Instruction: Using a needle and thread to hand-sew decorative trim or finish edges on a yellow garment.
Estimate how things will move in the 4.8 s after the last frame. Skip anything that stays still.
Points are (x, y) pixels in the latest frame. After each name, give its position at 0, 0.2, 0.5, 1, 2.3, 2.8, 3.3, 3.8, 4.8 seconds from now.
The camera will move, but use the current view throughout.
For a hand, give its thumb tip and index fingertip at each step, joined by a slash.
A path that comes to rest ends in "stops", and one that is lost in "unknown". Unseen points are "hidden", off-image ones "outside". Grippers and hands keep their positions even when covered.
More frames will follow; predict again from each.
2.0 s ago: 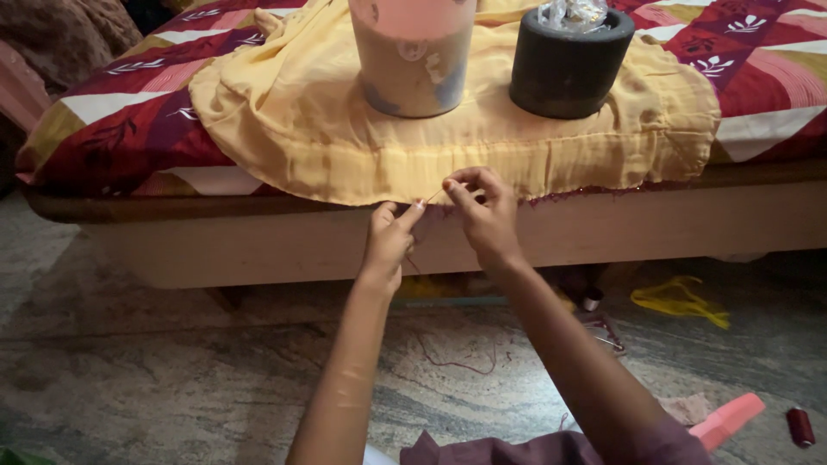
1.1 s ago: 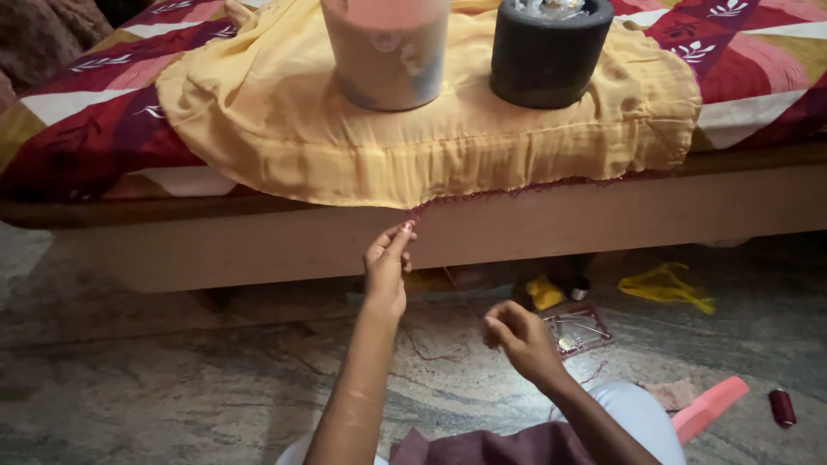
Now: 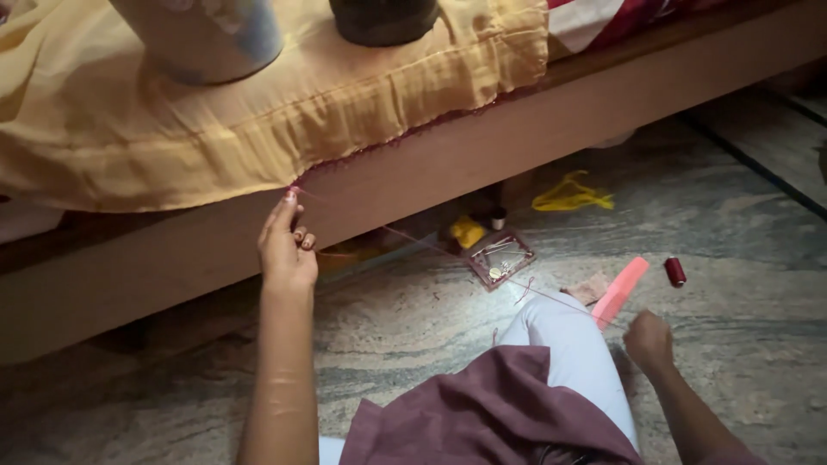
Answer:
maroon thread with needle: (452, 258) (470, 261) (489, 269) (488, 269) (296, 222) (296, 224) (299, 228) (299, 231) (453, 284)
left hand: (288, 197)/(292, 192) (288, 196)/(290, 192) (288, 196)/(291, 192) (285, 201)/(288, 202) (300, 239)/(292, 235) (291, 241)/(287, 243) (292, 242)/(287, 242) (293, 243)/(293, 239) (307, 239)/(308, 236)
right hand: (631, 326)/(636, 323) (653, 340)/(661, 337) (694, 350)/(702, 347) (692, 341)/(696, 345) (299, 200)/(294, 199) (296, 205)/(294, 204) (301, 208)/(295, 206) (304, 228)/(299, 221) (637, 355)/(636, 352)

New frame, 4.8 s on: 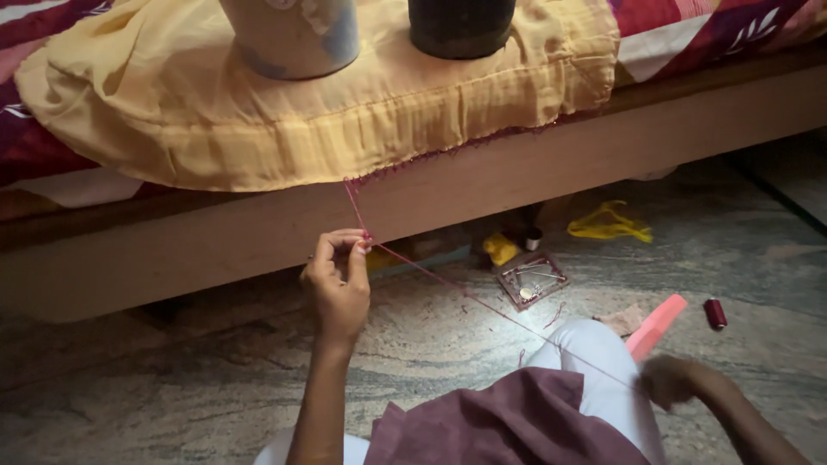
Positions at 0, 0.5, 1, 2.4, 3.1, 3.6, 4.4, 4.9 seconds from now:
maroon thread with needle: (485, 304) (387, 256) (374, 311) (340, 196) (474, 336) (480, 334) (351, 204) (345, 203)
left hand: (358, 244)/(360, 241) (356, 246)/(356, 244) (337, 222)/(339, 220) (309, 184)/(330, 206) (340, 180)/(342, 179) (340, 179)/(340, 175) (334, 216)/(331, 215) (331, 210)/(329, 216)
right hand: (662, 399)/(662, 395) (439, 286)/(434, 269) (426, 405)/(417, 406) (356, 198)/(355, 189) (354, 180)/(352, 178) (354, 173)/(356, 152) (362, 206)/(358, 206) (364, 199)/(358, 202)

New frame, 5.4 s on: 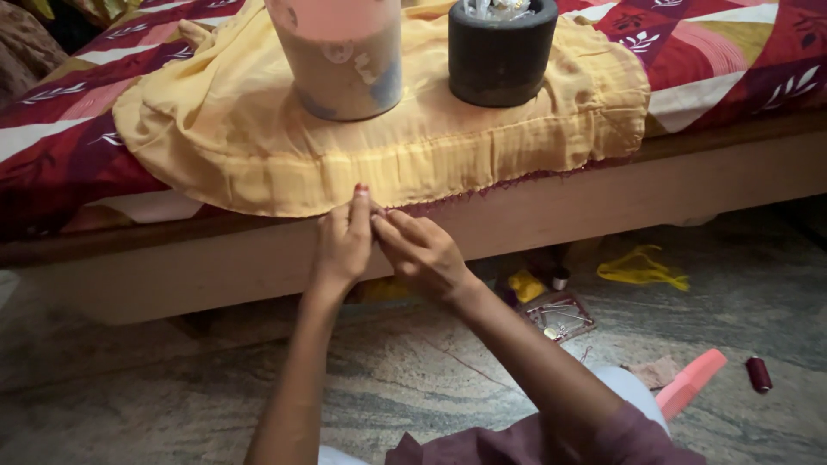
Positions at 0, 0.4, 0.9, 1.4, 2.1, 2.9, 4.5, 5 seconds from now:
maroon thread with needle: (380, 216) (390, 213) (391, 215) (383, 223) (382, 224) (375, 225) (414, 285) (406, 286)
left hand: (361, 187)/(376, 215) (383, 212)/(386, 206) (378, 211)/(375, 207) (370, 227)/(367, 218) (363, 238)/(362, 240) (362, 225)/(371, 234) (377, 231)/(381, 235) (369, 237)/(371, 239)
right hand: (387, 236)/(378, 222) (394, 208)/(396, 209) (401, 214)/(401, 207) (389, 228)/(392, 224) (398, 218)/(391, 223) (384, 225)/(382, 230) unknown

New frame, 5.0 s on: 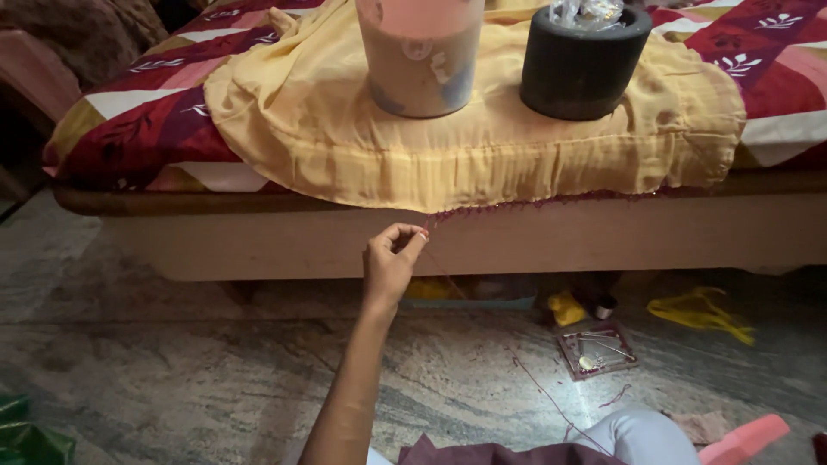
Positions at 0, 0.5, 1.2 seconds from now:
maroon thread with needle: (455, 287) (500, 362) (511, 372)

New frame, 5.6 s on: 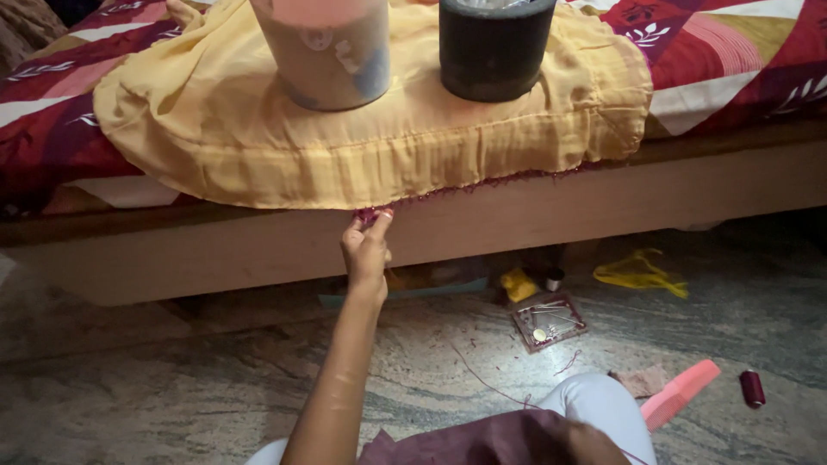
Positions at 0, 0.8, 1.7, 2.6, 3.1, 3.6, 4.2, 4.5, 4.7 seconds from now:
maroon thread with needle: hidden (400, 387) (456, 383) (422, 400) (433, 396) (428, 380) (422, 402) stops
left hand: (388, 214)/(385, 221) (237, 301)/(235, 301) (258, 330)/(253, 329) (316, 379)/(313, 378) (336, 366)/(327, 367) (416, 313)/(424, 308) (416, 326)/(417, 312) stops

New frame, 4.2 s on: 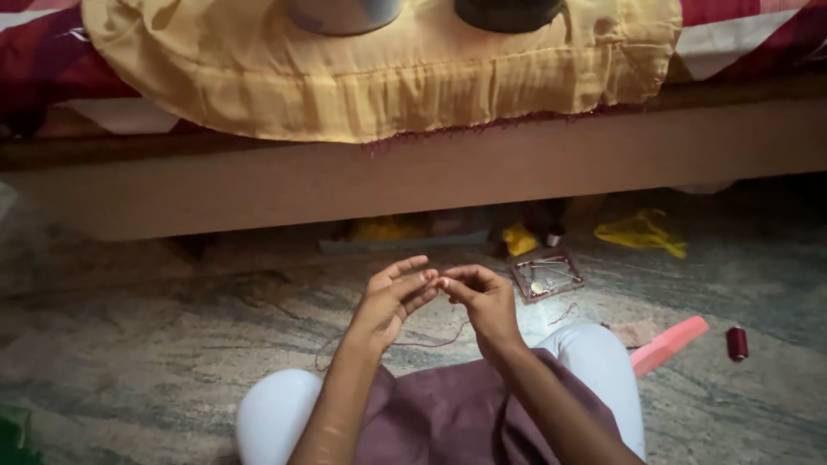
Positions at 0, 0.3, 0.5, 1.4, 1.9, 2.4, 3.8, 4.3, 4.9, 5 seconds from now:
maroon thread with needle: (426, 344) (426, 344) (425, 345) (425, 346) (416, 346) (411, 235) (387, 203) stops
left hand: (423, 273)/(423, 260) (417, 271)/(420, 256) (417, 273)/(420, 259) (418, 281)/(416, 254) (417, 279)/(397, 236) (394, 243)/(386, 216) (381, 161)/(379, 177) stops
right hand: (446, 282)/(445, 270) (438, 288)/(437, 283) (434, 289)/(435, 285) (434, 289)/(434, 285) (424, 288)/(424, 271) (445, 213)/(438, 215) (398, 181)/(402, 179) stops

